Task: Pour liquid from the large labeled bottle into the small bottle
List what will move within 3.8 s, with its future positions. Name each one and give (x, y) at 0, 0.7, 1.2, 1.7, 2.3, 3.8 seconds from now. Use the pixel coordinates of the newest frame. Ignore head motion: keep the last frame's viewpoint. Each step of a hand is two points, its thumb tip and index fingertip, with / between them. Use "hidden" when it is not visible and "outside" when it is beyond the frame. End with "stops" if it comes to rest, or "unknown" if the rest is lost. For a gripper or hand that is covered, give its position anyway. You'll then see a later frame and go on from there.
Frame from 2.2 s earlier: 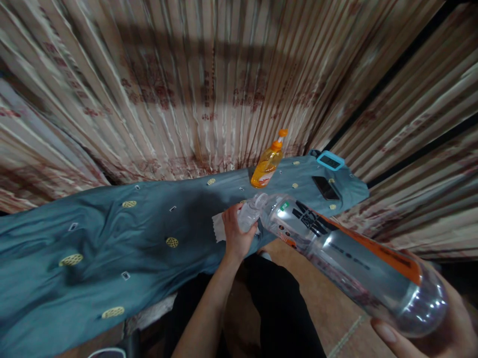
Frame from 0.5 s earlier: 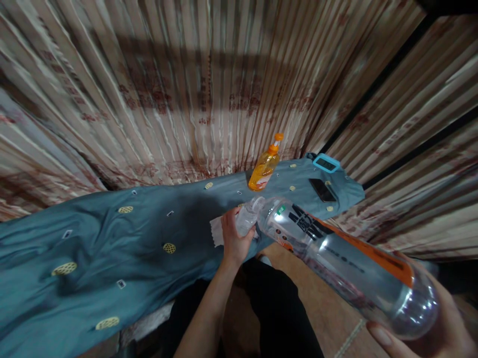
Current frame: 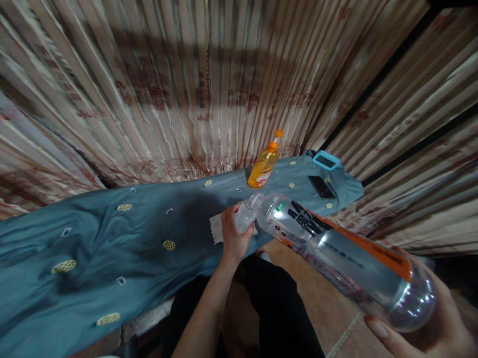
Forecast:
right hand: (362, 300)/(402, 254) (362, 301)/(403, 253) (359, 302)/(405, 252) (360, 299)/(402, 251) (355, 304)/(403, 252) (359, 303)/(412, 252)

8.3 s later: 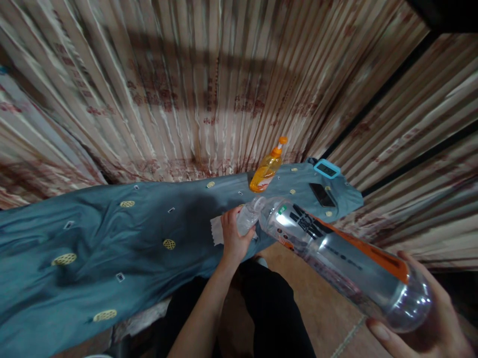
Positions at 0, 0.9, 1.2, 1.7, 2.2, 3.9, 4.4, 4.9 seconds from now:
right hand: (362, 304)/(407, 257) (362, 305)/(406, 260) (355, 310)/(405, 263) (352, 312)/(406, 262) (355, 306)/(408, 263) (351, 303)/(411, 262) (348, 310)/(411, 263) unknown

